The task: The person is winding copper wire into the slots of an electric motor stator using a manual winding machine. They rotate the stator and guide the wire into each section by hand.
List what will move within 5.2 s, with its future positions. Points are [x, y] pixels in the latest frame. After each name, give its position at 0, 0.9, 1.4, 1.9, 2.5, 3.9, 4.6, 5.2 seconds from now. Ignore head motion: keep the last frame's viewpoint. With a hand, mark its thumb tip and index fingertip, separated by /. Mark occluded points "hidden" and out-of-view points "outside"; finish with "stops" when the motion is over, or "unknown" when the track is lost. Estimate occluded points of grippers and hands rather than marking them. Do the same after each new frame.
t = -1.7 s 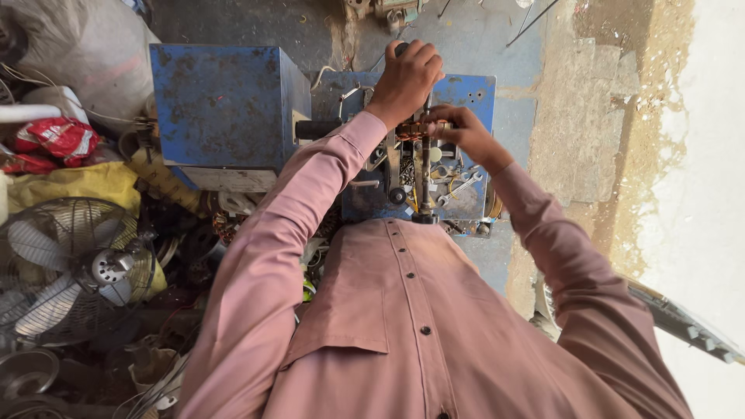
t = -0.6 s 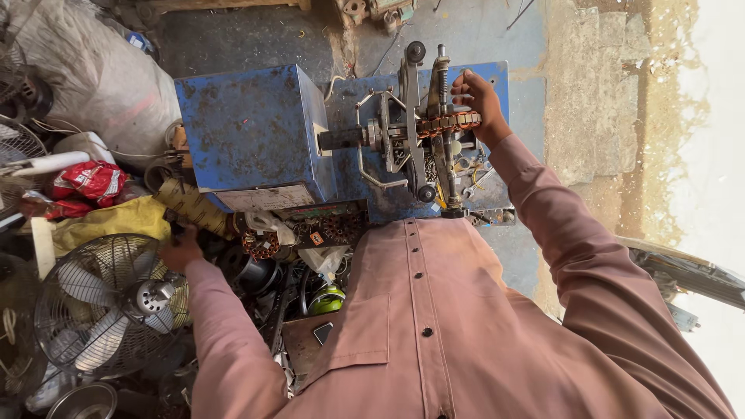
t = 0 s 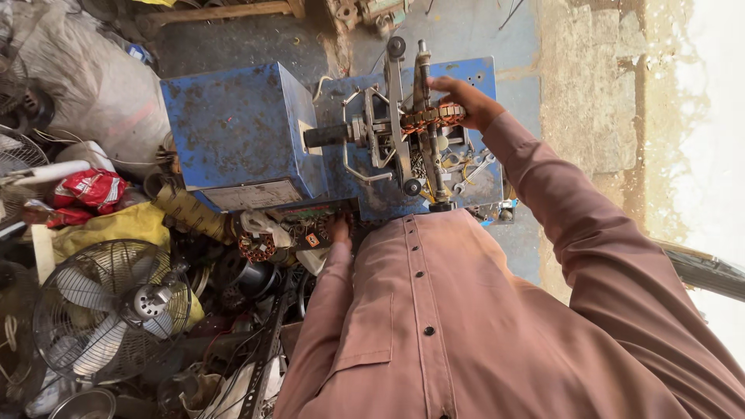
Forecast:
copper-wound motor stator on steel spindle: [433, 118] [431, 112] [434, 114] [435, 117] [436, 117] [437, 118] [442, 125] [468, 139]
left hand: [343, 199]/[350, 201] [316, 204]/[323, 205] [182, 163]/[188, 152] [189, 162]/[197, 150] [190, 159]/[199, 146] [189, 161]/[199, 149] [186, 168]/[194, 157] [123, 214]/[117, 164]
right hand: [433, 80]/[429, 85] [422, 80]/[425, 82] [426, 82]/[429, 83] [426, 86]/[423, 85] [426, 83]/[424, 85] [428, 83]/[428, 84] [434, 89]/[439, 82] [466, 92]/[458, 64]

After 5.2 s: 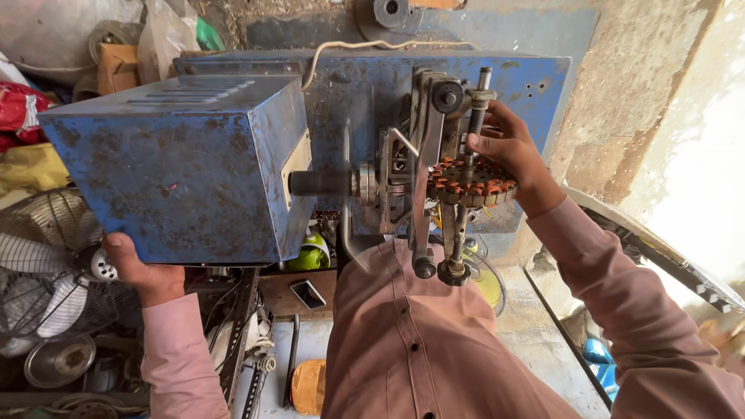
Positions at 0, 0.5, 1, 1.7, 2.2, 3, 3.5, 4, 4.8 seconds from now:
copper-wound motor stator on steel spindle: [470, 183] [456, 163] [437, 144] [437, 135] [434, 135] [435, 133] [436, 139] [457, 136] [454, 121]
left hand: [117, 238]/[115, 181] [149, 203]/[152, 170] [183, 172]/[192, 161] [188, 164]/[196, 157] [338, 210]/[336, 206] [339, 207]/[327, 202] [318, 229]/[317, 228] [358, 165]/[356, 159] [445, 113]/[442, 112]
right hand: [473, 138]/[467, 105] [456, 123]/[453, 100] [434, 112]/[435, 105] [434, 101]/[436, 103] [431, 101]/[433, 103] [432, 101]/[435, 106] [442, 143]/[464, 121] [449, 150]/[475, 119] [461, 146]/[467, 144]

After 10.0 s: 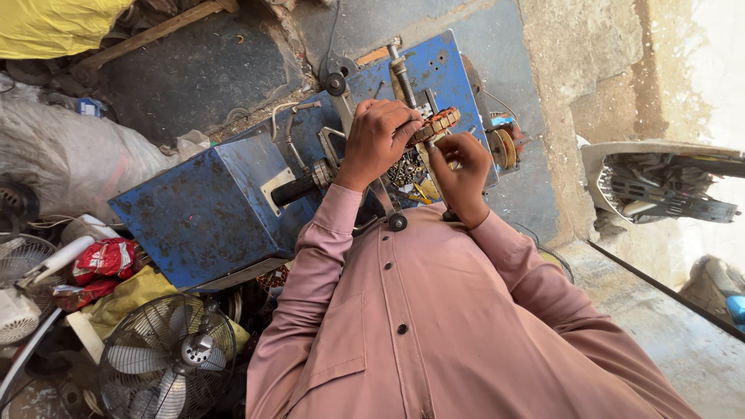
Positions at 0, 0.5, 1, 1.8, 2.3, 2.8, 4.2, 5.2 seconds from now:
left hand: [421, 125]/[414, 123] [420, 126]/[413, 124] [422, 126]/[414, 125] [420, 128]/[415, 125] [420, 128]/[415, 125] [416, 131]/[421, 128] [415, 135]/[419, 130] [413, 138]/[418, 134]
right hand: [432, 148]/[439, 144] [433, 142]/[433, 140] [437, 141]/[437, 139] [435, 150]/[446, 141] [434, 141]/[437, 141] [426, 144]/[429, 145] [425, 149]/[429, 143] [429, 147]/[441, 129]

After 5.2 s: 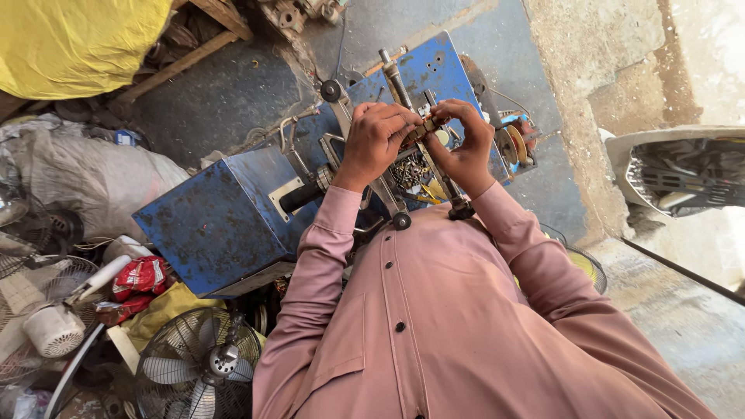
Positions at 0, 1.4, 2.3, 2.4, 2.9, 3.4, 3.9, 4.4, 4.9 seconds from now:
copper-wound motor stator on steel spindle: [426, 125] [439, 115] [415, 129] [414, 131] [409, 131] [429, 113] [425, 113] [410, 132] [410, 132]
left hand: [412, 125]/[417, 122] [395, 88]/[386, 99] [388, 78]/[384, 81] [388, 77]/[384, 82] [390, 81]/[384, 83] [166, 278]/[150, 271] [211, 262]/[211, 250] [226, 307]/[218, 315] [267, 302]/[259, 302]
right hand: [430, 133]/[438, 113] [460, 93]/[457, 90] [414, 134]/[409, 130] [413, 134]/[406, 131] [406, 136]/[404, 133] [436, 50]/[417, 68] [420, 66]/[413, 85] [410, 196]/[406, 163] [394, 198]/[396, 154]

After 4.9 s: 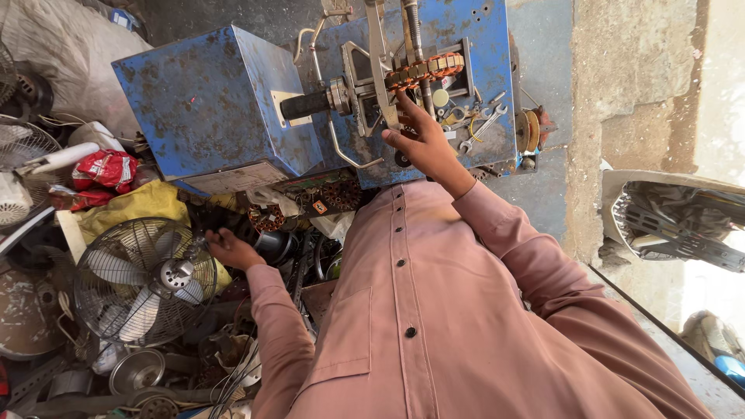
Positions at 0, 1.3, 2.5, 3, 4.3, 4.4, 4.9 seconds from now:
copper-wound motor stator on steel spindle: [424, 71] [424, 71] [424, 71] [424, 71] [406, 77] [405, 77] [414, 76]
left hand: [216, 227]/[206, 225] [271, 234]/[272, 232] [291, 244]/[293, 244] [333, 204]/[332, 212] [333, 178]/[331, 176] [332, 180]/[330, 178] [155, 201]/[162, 177]
right hand: [385, 133]/[399, 88] [394, 149]/[401, 107] [382, 131]/[381, 83] [470, 24]/[459, 29] [393, 60]/[400, 32] [393, 58]/[398, 29] [402, 58]/[407, 30]

